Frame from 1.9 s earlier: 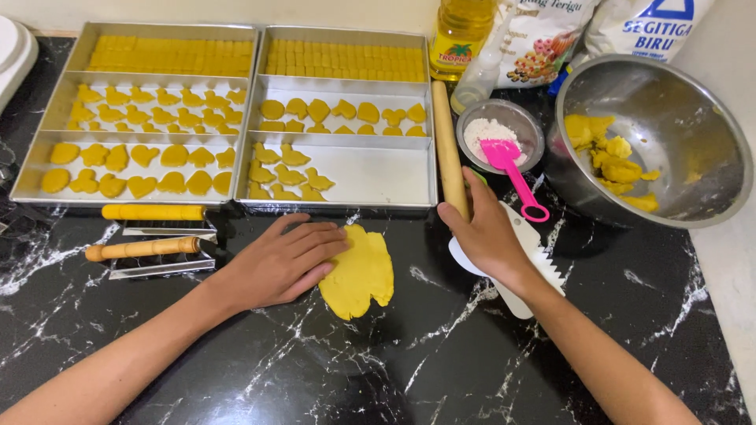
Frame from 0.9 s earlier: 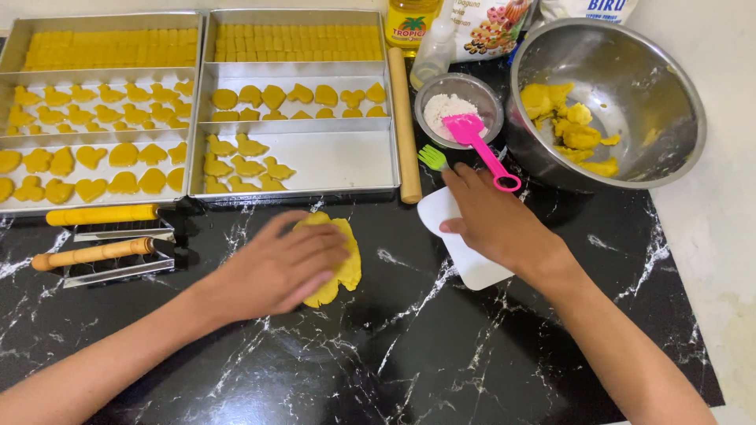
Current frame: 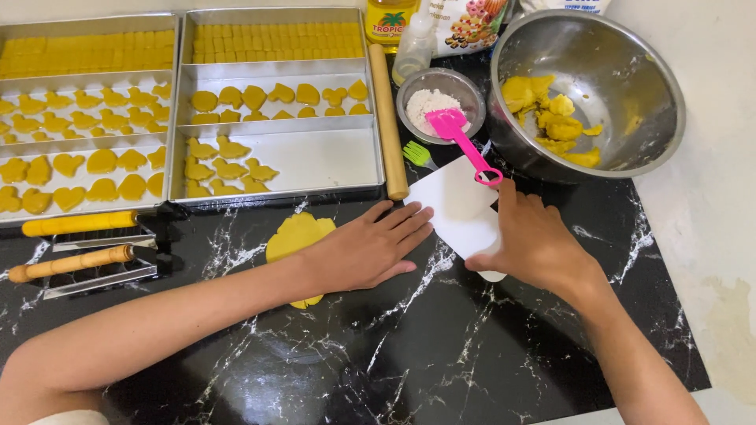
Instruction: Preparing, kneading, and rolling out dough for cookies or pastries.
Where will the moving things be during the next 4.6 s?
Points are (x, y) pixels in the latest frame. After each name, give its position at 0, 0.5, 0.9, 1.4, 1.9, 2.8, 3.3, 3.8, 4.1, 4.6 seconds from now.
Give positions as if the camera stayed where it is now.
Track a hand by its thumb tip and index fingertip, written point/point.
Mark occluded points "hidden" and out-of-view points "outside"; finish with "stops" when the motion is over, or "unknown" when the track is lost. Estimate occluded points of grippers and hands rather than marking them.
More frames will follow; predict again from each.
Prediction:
flat piece of yellow dough: (300, 246) (300, 246) (300, 246) (300, 246) (282, 255) (273, 264) (268, 282) (270, 248) (276, 252) (284, 257)
white rectangular dough scraper: (478, 236) (546, 220) (474, 243) (378, 243) (357, 235) (343, 237) (448, 228) (437, 220) stops
left hand: (414, 269)/(426, 223) (414, 274)/(422, 225) (383, 275)/(389, 237) (304, 290)/(320, 250) (297, 279)/(309, 251) (302, 291)/(314, 245) (288, 272)/(297, 253) (292, 234)/(289, 215) (287, 234)/(272, 200) (306, 290)/(301, 220)
right hand: (471, 269)/(501, 187) (546, 207)/(564, 220) (473, 232)/(472, 230) (374, 250)/(380, 190) (355, 237)/(339, 212) (339, 247)/(339, 235) (452, 238)/(456, 219) (365, 233)/(364, 198) (320, 249)/(323, 208) (332, 247)/(340, 219)

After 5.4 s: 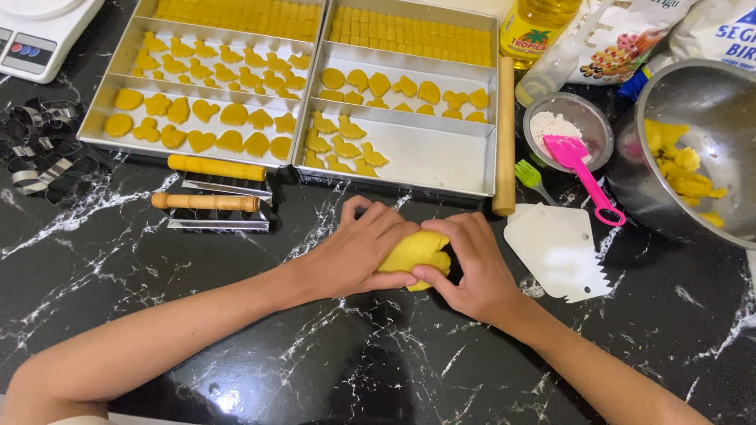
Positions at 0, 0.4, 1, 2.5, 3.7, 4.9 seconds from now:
flat piece of yellow dough: (416, 255) (413, 263) (408, 271) (417, 249) (415, 266) (411, 266)
left hand: (412, 284)/(418, 229) (410, 287)/(418, 234) (404, 267)/(399, 255) (396, 237)/(388, 227) (406, 266)/(411, 251) (407, 247)/(401, 244)
right hand: (416, 270)/(427, 225) (416, 275)/(426, 249) (414, 267)/(418, 250) (430, 249)/(431, 222) (414, 273)/(422, 258) (414, 258)/(424, 247)

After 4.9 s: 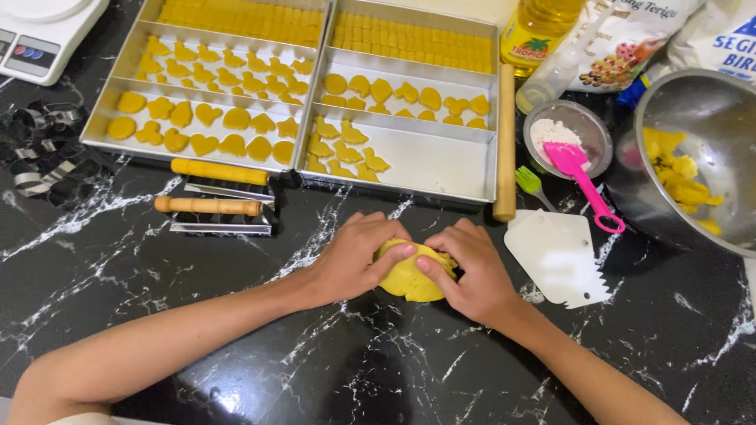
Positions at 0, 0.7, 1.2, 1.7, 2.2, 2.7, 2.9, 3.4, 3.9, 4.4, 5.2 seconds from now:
flat piece of yellow dough: (415, 272) (422, 265) (425, 262) (410, 255) stops
wooden rolling pin: (506, 143) (506, 143) (506, 143) (506, 143) (513, 158) (459, 150) (422, 231) (414, 251) (410, 268) (410, 235) (409, 234)
left hand: (411, 253)/(404, 249) (421, 288)/(435, 230) (418, 285)/(434, 230) (452, 286)/(470, 236) (452, 285)/(469, 234) (417, 234)/(434, 200) (397, 224)/(403, 187) (398, 219)/(395, 163) (391, 260)/(398, 201) (392, 197)/(398, 140) (385, 201)/(392, 145)
right hand: (417, 263)/(427, 252) (438, 251)/(443, 242) (471, 241)/(463, 228) (487, 216)/(517, 173) (513, 210)/(512, 179) (494, 252)/(489, 207) (484, 270)/(477, 236) (449, 221)/(462, 178) (441, 255)/(442, 203) (442, 194)/(452, 137) (444, 208)/(446, 148)

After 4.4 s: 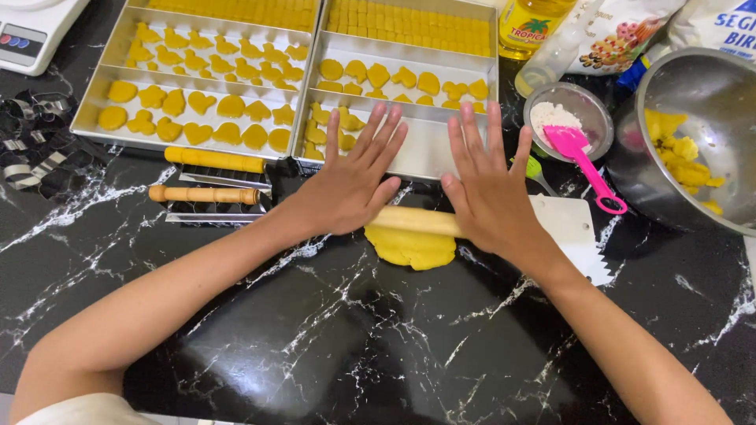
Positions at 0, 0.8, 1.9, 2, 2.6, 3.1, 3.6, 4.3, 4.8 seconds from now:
flat piece of yellow dough: (411, 241) (411, 241) (410, 218) (409, 223) (409, 242) stops
wooden rolling pin: (415, 221) (414, 220) (415, 197) (413, 202) (402, 267) (407, 249) (409, 197) (413, 233) (409, 273)
left hand: (396, 182)/(401, 124) (389, 187)/(396, 128) (388, 150)/(399, 90) (388, 160)/(396, 100) (361, 274)/(371, 214) (366, 234)/(377, 177) (379, 148)/(392, 93) (372, 223)/(390, 172) (361, 299)/(378, 235)
right hand: (447, 178)/(456, 119) (448, 193)/(451, 131) (459, 159)/(474, 100) (455, 168)/(468, 108) (443, 287)/(446, 228) (446, 248)/(458, 191) (453, 165)/(468, 113) (459, 224)/(454, 171) (449, 310)/(449, 250)

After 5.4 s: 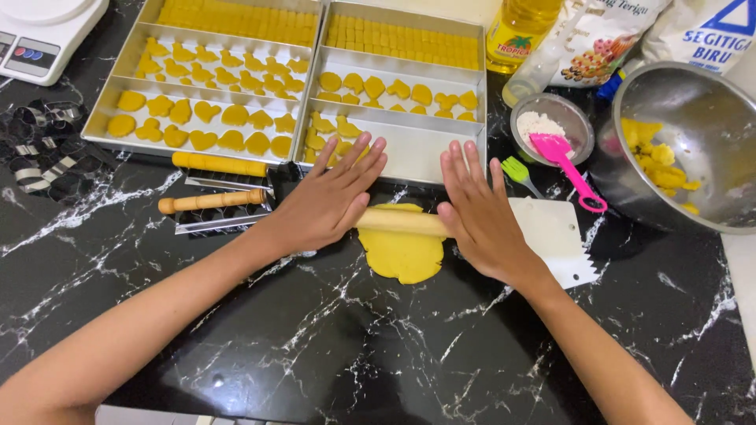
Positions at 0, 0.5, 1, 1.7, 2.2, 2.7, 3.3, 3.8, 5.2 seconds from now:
wooden rolling pin: (402, 222) (401, 211) (399, 261) (407, 210) (411, 221) (393, 274) (411, 207) (410, 231) (411, 213)
left hand: (366, 198)/(384, 153) (362, 184)/(377, 134) (361, 266)/(358, 211) (372, 182)/(373, 125) (375, 205)/(383, 154) (364, 299)/(363, 245) (387, 180)/(394, 121) (379, 234)/(387, 180) (387, 204)/(388, 149)
right hand: (442, 205)/(447, 154) (445, 192)/(448, 140) (446, 284)/(446, 229) (447, 202)/(455, 147) (451, 221)/(446, 176) (451, 319)/(440, 266) (447, 193)/(452, 142) (442, 255)/(439, 205) (437, 230)/(445, 207)

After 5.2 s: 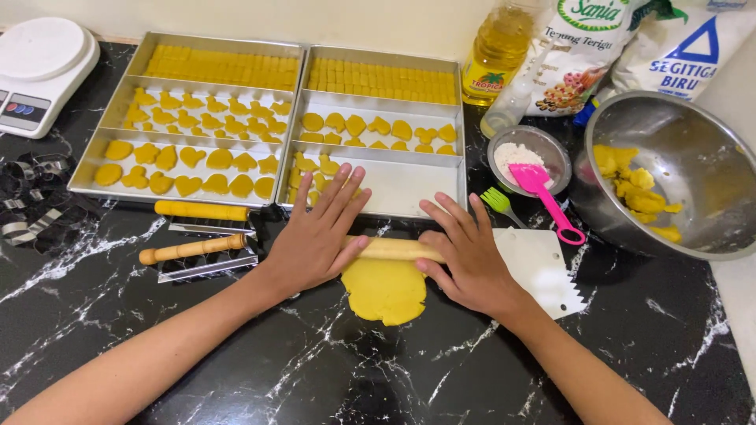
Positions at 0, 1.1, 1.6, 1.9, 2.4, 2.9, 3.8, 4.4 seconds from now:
wooden rolling pin: (389, 249) (392, 231) (469, 137) (477, 169) (476, 172) (474, 167) (469, 172) (469, 172)
white rectangular dough scraper: (528, 269) (528, 269) (528, 269) (528, 269) (528, 269) (528, 269) (518, 273) (469, 283)
left hand: (367, 241)/(365, 189) (374, 251)/(380, 231) (396, 310)/(411, 247) (400, 315)/(414, 246) (398, 313)/(414, 247) (399, 315)/(415, 250) (461, 291)/(470, 271) (386, 273)/(399, 254)
right hand: (417, 263)/(424, 241) (424, 251)/(436, 226) (485, 197)/(477, 209) (486, 196)/(475, 206) (474, 202)/(474, 190) (461, 224)/(486, 184) (494, 289)/(535, 247) (456, 276)/(480, 227)

